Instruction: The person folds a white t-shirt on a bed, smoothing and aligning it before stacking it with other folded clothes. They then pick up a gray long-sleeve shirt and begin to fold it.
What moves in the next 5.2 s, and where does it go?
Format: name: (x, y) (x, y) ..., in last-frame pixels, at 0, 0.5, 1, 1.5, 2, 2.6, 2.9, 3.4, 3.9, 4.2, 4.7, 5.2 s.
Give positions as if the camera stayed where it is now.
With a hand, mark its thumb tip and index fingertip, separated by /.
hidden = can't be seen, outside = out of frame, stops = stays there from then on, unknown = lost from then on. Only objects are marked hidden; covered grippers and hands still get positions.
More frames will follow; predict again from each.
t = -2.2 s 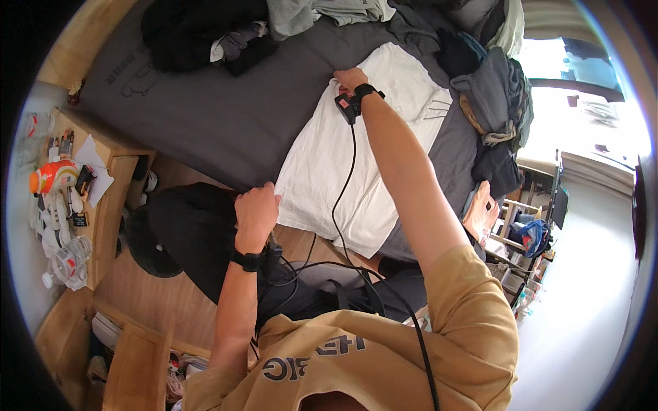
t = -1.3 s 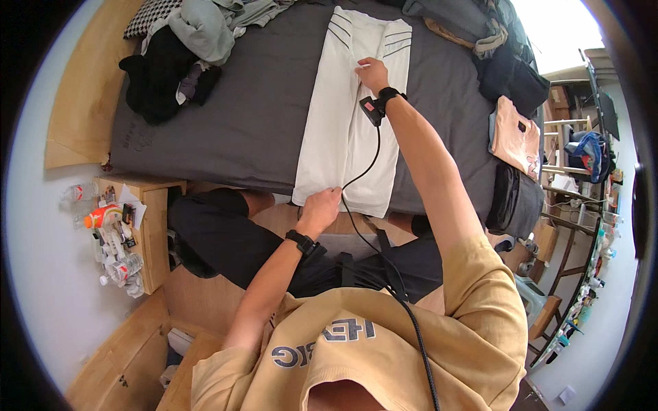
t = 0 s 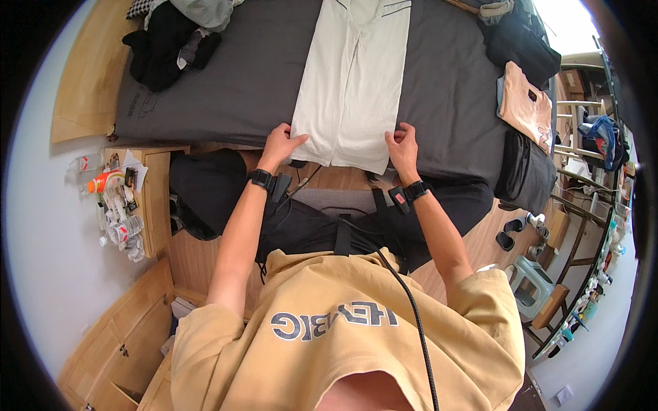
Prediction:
white t-shirt with black shoulder stripes: (352, 74) (357, 77) (356, 76) (356, 76) (357, 70) stops
left hand: (308, 136)/(296, 132) (323, 153)/(315, 152) (344, 164)/(339, 154) (342, 165)/(342, 160) (356, 126)/(363, 113) (359, 146)/(376, 129) (359, 150)/(375, 133) (357, 147)/(374, 132) (357, 121)/(364, 101) (354, 74)/(358, 58) (363, 40)/(355, 41) (337, 150)/(341, 121)
right hand: (385, 133)/(396, 127) (389, 154)/(396, 155) (357, 166)/(359, 152) (353, 168)/(354, 163) (377, 108)/(374, 94) (395, 31)/(407, 22) (363, 24)/(371, 24) (367, 28)/(366, 18) (376, 149)/(377, 124) (362, 153)/(362, 127) (362, 148)/(361, 127) (357, 150)/(349, 126)

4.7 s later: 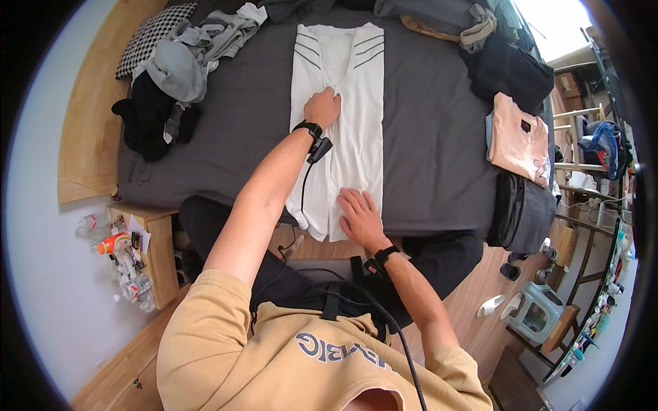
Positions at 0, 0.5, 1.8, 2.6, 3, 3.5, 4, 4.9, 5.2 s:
white t-shirt with black shoulder stripes: (337, 127) (335, 132) (337, 139) (335, 150) (335, 152) (331, 140) (338, 121) stops
left hand: (338, 98)/(331, 100) (320, 219)/(321, 192) (300, 218)/(297, 216) (283, 230)/(295, 220) (287, 237)/(291, 237) (282, 161)/(282, 157) (293, 161)/(293, 161) (289, 117)/(293, 116) (289, 156)/(289, 154)
right hand: (344, 217)/(341, 196) (340, 219)/(329, 197) (376, 219)/(379, 224) (390, 233)/(381, 225) (388, 242)/(376, 240) (385, 155)/(383, 151) (384, 147)/(381, 144) (381, 114)/(378, 115) (380, 148)/(377, 150)

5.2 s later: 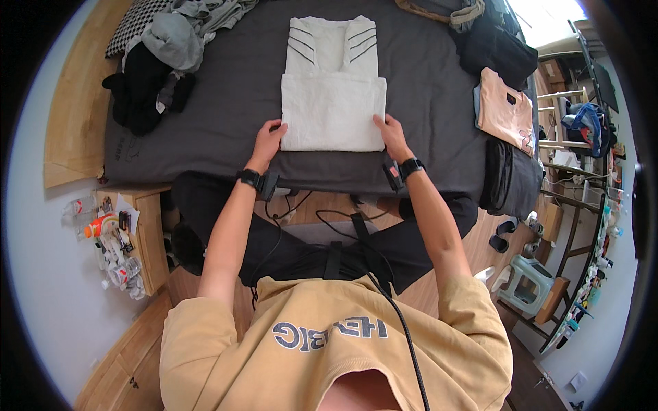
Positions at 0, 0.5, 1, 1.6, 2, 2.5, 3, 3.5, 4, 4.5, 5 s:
white t-shirt with black shoulder stripes: (333, 87) (330, 105) (330, 105) (330, 104) (331, 103) (330, 107) stops
left hand: (285, 122)/(283, 121) (285, 156)/(283, 156) (286, 152)/(283, 159) (329, 135)/(325, 110) (324, 123)/(319, 102) (317, 100)/(316, 97) (326, 100)/(325, 99) (321, 112)/(324, 100) (327, 108)/(324, 102) (327, 103)/(323, 102) (318, 105)/(308, 104)
right hand: (374, 115)/(371, 118) (373, 142)/(373, 149) (377, 141)/(381, 148) (337, 132)/(339, 109) (342, 126)/(348, 104) (338, 106)/(341, 101) (338, 101)/(336, 98) (338, 103)/(333, 98) (338, 102)/(333, 98) (328, 105)/(327, 96) (330, 105)/(329, 100)

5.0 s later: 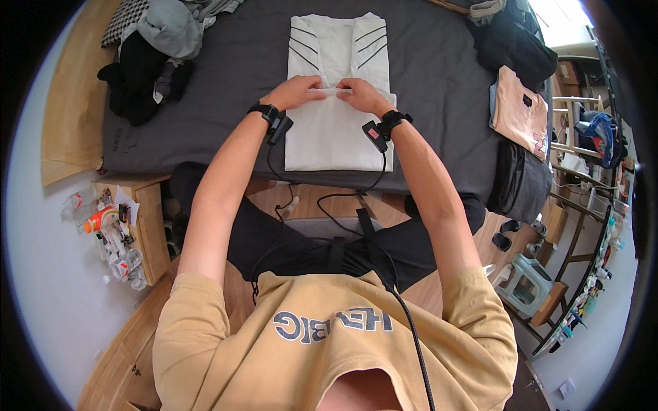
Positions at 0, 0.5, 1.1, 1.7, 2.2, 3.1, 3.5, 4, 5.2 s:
white t-shirt with black shoulder stripes: (337, 99) (335, 95) (339, 96) (339, 94) (340, 96) (340, 128) stops
left hand: (325, 95)/(314, 92) (300, 85)/(286, 86) (329, 120)/(319, 94) (287, 52)/(288, 55) (306, 34)/(304, 31) (290, 162)/(304, 153) (304, 122)/(288, 107) (295, 122)/(285, 127) (310, 162)/(287, 150)
right hand: (337, 95)/(337, 89) (336, 96)/(339, 89) (362, 127)/(375, 101) (389, 55)/(388, 53) (372, 31)/(369, 31) (390, 163)/(375, 155) (382, 126)/(391, 109) (381, 128)/(388, 132) (373, 158)/(375, 155)

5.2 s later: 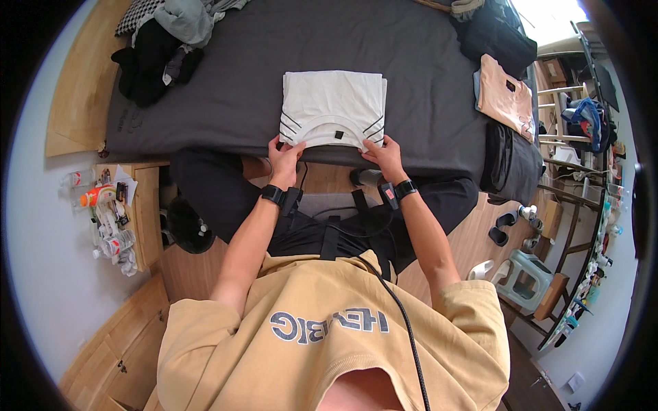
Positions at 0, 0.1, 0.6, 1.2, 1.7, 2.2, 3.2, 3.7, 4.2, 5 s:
white t-shirt with black shoulder stripes: (333, 108) (334, 107) (333, 108) (334, 107) (333, 111) (366, 112) (351, 99) (342, 108) (437, 79) (503, 94)
left hand: (306, 142)/(284, 133) (303, 141)/(284, 135) (296, 119)/(278, 114) (326, 102)/(318, 79) (283, 94)/(277, 90) (356, 180)/(356, 184) (320, 89)/(313, 91) (311, 115)/(308, 113) (409, 63)/(407, 62) (483, 93)/(471, 88)
right hand: (366, 139)/(368, 137) (368, 136)/(368, 140) (375, 117)/(386, 108) (346, 100)/(364, 79) (375, 104)/(390, 96) (379, 71)/(367, 65) (384, 102)/(389, 102) (378, 122)/(380, 122) (474, 91)/(472, 91) (529, 125)/(531, 129)

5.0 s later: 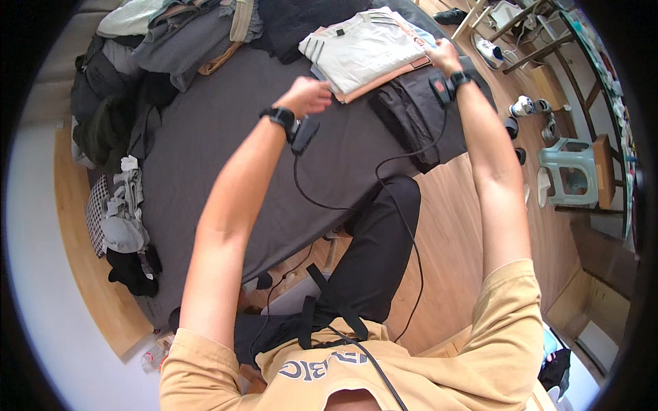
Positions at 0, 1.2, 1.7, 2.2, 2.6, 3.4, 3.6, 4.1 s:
gray long-sleeve shirt: (125, 232) (125, 232) (123, 229) (197, 215) (222, 211) (141, 247) (136, 261) (118, 231)
left hand: (330, 81)/(323, 84) (201, 242)/(193, 239) (207, 241)/(195, 236) (188, 246)/(182, 243) (247, 224)/(233, 215) (172, 247)/(124, 229) (82, 230)/(34, 194) (94, 227)/(67, 221)
right hand: (421, 40)/(431, 40) (190, 211)/(181, 206) (137, 229)/(130, 224) (244, 202)/(240, 202) (274, 196)/(276, 180) (110, 233)/(95, 194) (28, 237)/(23, 197) unknown

